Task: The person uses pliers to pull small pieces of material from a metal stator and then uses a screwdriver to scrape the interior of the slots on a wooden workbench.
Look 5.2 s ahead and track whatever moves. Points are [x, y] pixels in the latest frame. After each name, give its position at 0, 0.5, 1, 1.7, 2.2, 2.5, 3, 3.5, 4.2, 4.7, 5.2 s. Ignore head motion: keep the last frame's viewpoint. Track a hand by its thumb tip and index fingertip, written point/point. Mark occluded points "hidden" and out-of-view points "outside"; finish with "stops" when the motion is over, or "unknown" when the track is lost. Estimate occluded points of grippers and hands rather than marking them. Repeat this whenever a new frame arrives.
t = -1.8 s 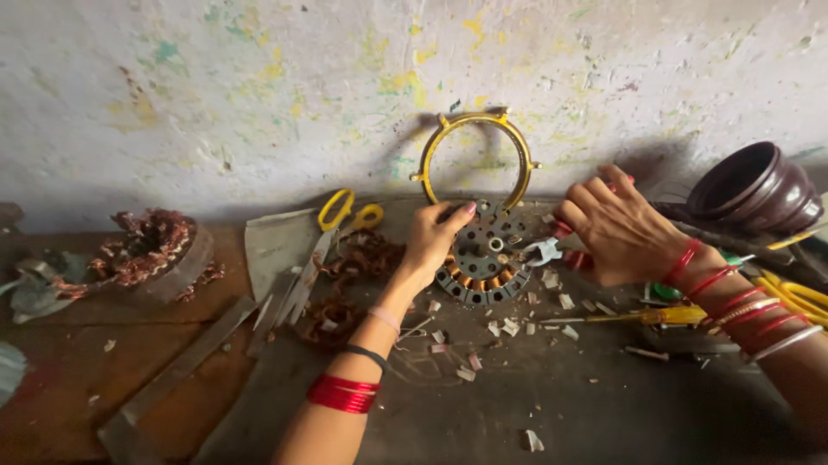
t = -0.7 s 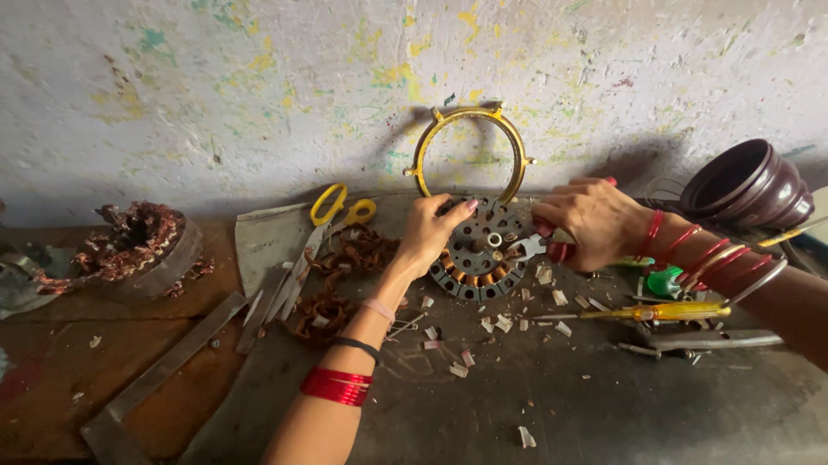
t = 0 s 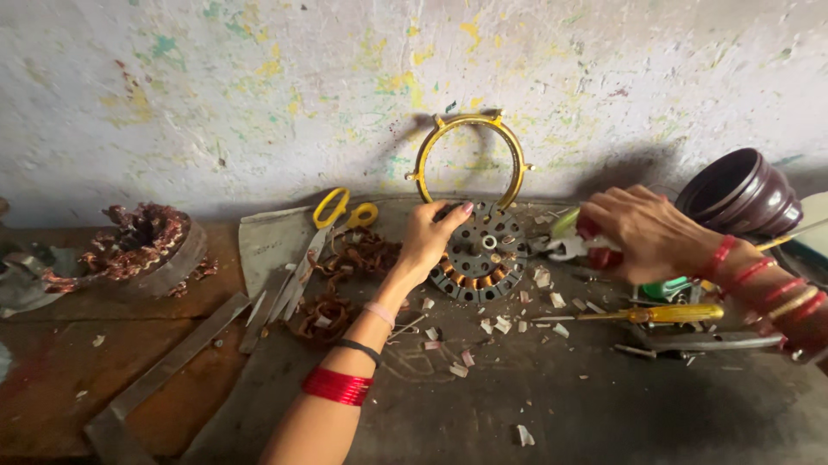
round metal stator with copper windings: [477, 253] [474, 255] [488, 253] [492, 254] [458, 237] [453, 234] [466, 239] [466, 232] [480, 234] [473, 230] [464, 240]
red-handled pliers: [589, 248] [589, 278] stops
yellow screwdriver: [644, 314] [644, 314] [644, 314] [644, 314] [626, 318] [637, 301] [529, 205] [530, 204] [617, 207] [599, 188] [599, 166]
left hand: [470, 207]/[468, 210] [465, 206]/[463, 212] [499, 263]/[484, 198] [484, 224]/[483, 215] [456, 206]/[473, 204] [441, 206]/[459, 216] [477, 215]/[489, 214] [442, 187]/[445, 184] [483, 206]/[481, 201] [473, 195]/[471, 190] [455, 196]/[458, 192]
right hand: [588, 268]/[573, 211] [577, 256]/[567, 231] [585, 233]/[569, 219] [588, 272]/[575, 264] [597, 338]/[583, 315] [567, 291]/[566, 293] [509, 227]/[503, 211] [510, 215]/[511, 203] [666, 140]/[630, 165] [595, 174]/[601, 144] [607, 172]/[598, 137]

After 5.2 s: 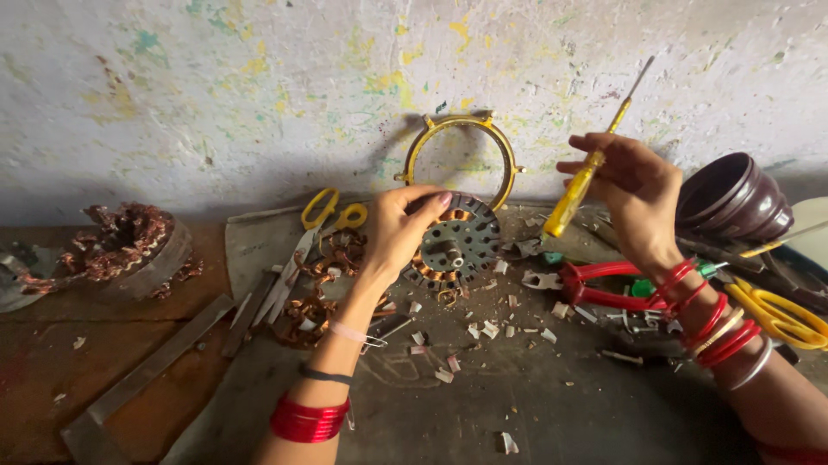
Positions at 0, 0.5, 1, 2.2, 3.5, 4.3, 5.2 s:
yellow screwdriver: [589, 171] [650, 109] [586, 116] [546, 105] [527, 131] [521, 144] [517, 153]
left hand: [444, 199]/[448, 195] [446, 202]/[457, 193] [452, 208]/[458, 196] [459, 211]/[462, 201] [458, 207]/[459, 201] [457, 199]/[457, 203] [462, 201]/[459, 211]
right hand: [596, 177]/[587, 142] [631, 124]/[597, 134] [566, 126]/[550, 144] [530, 121]/[521, 139] [580, 37]/[561, 77] [592, 32]/[569, 93] [586, 38]/[566, 99]

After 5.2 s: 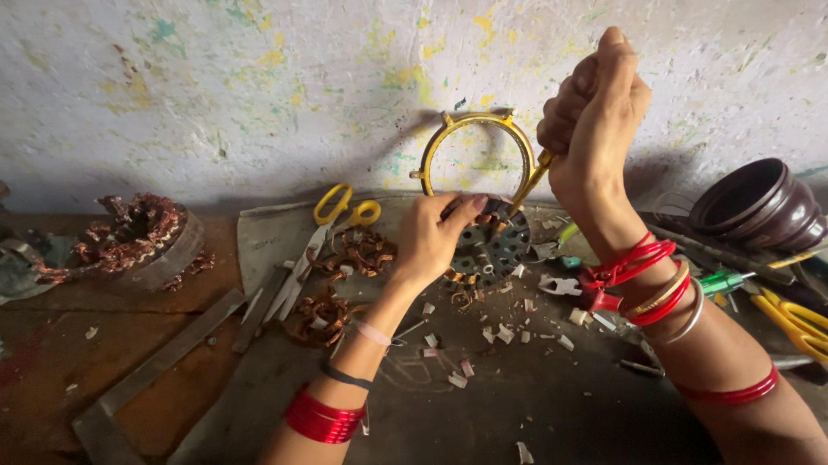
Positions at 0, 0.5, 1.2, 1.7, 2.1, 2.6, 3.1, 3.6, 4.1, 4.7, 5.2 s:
yellow screwdriver: [550, 152] [552, 152] [556, 155] [605, 129] [584, 230] [596, 274] stops
small copper wire coil: [499, 226] [499, 227] [512, 235] [499, 276] [467, 318] [467, 318] [467, 310] [480, 195] [469, 189] [469, 193] [459, 191]
left hand: [482, 200]/[477, 211] [487, 207]/[483, 203] [497, 217]/[491, 207] [481, 206]/[475, 206] [479, 206]/[474, 206] [472, 197]/[467, 193] [466, 195]/[464, 188] [493, 219]/[467, 185] [475, 201]/[463, 183] [467, 203]/[463, 176] [455, 197]/[451, 176]
right hand: [623, 30]/[598, 95] [609, 36]/[581, 91] [586, 58]/[581, 97] outside/[650, 63] [520, 224]/[517, 225] [493, 297]/[490, 298] [469, 320]/[462, 305] [490, 188]/[483, 182] [477, 175]/[470, 192] [483, 195]/[472, 177] [470, 196]/[458, 218]

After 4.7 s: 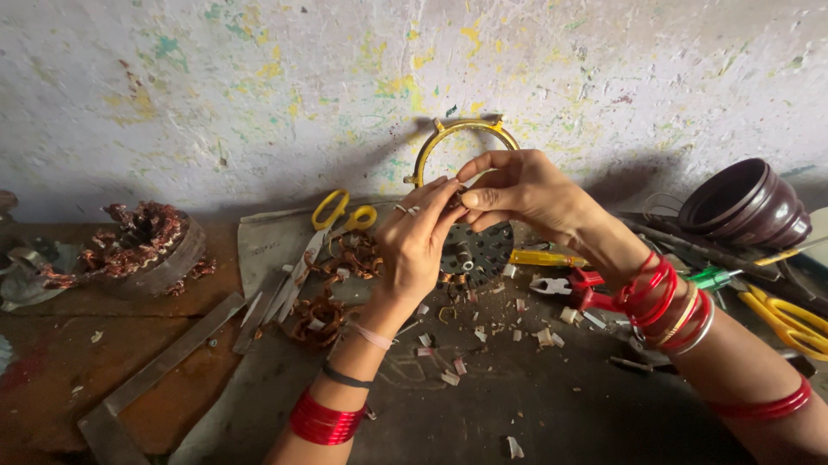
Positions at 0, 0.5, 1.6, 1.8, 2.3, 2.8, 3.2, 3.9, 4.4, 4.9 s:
small copper wire coil: [459, 195] [449, 193] [455, 210] [452, 207] [445, 210] [438, 208] [442, 199] hidden hidden hidden
left hand: [458, 205]/[452, 179] [446, 199]/[441, 179] [457, 209]/[454, 186] [454, 207]/[450, 190] [444, 189]/[452, 208] [427, 181]/[436, 213] [440, 176]/[434, 205] [368, 239]/[334, 241] [395, 191]/[371, 144] [455, 205]/[458, 193]
right hand: [472, 197]/[462, 180] [460, 198]/[449, 220] [460, 223]/[440, 223] [457, 224]/[445, 228] [458, 228]/[446, 231] [449, 236]/[438, 244] [461, 228]/[442, 233] [497, 189]/[488, 194] [552, 238]/[537, 228] [555, 258]/[539, 244]

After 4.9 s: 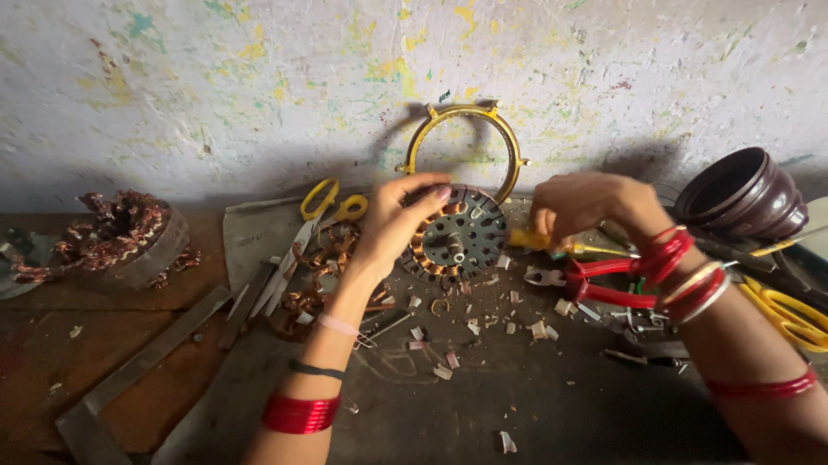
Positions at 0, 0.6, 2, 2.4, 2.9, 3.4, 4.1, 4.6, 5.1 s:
yellow screwdriver: [559, 244] [616, 58] [552, 239] [572, 267] [573, 289] [552, 306] [547, 306] [579, 262] [572, 285]
left hand: [446, 196]/[450, 184] [453, 208]/[457, 187] [449, 197]/[459, 191] [446, 198]/[458, 194] [447, 199]/[457, 195] [449, 202]/[459, 195] [454, 208]/[456, 194] stops
right hand: [548, 250]/[532, 236] [640, 26]/outside [543, 237]/[568, 215] [560, 270]/[592, 258] [547, 263]/[585, 266] [525, 306]/[567, 303] [526, 298]/[551, 288] [565, 245]/[592, 235] [545, 254]/[575, 260]

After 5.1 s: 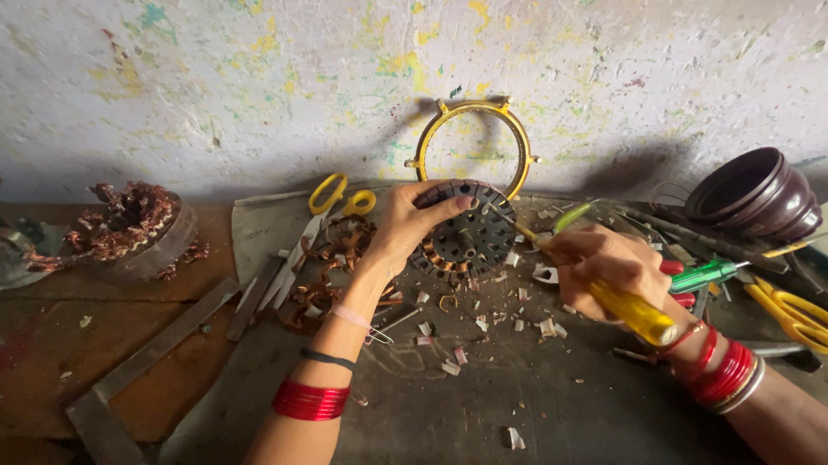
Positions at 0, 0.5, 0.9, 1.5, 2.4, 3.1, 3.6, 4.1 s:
yellow screwdriver: [589, 280] [626, 183] [626, 207] [579, 283] [582, 274] [581, 269] [591, 279] [610, 273]
left hand: [467, 206]/[466, 193] [459, 206]/[459, 194] [460, 205]/[461, 193] [461, 205]/[462, 193] [459, 198]/[462, 190] [460, 201]/[463, 185] [454, 193]/[459, 195] [463, 197]/[463, 197]
right hand: [557, 251]/[588, 257] [628, 168]/[629, 168] [624, 188]/[638, 180] [547, 264]/[569, 256] [548, 264]/[565, 252] [550, 257]/[553, 246] [560, 262]/[592, 256] [574, 241]/[611, 243]

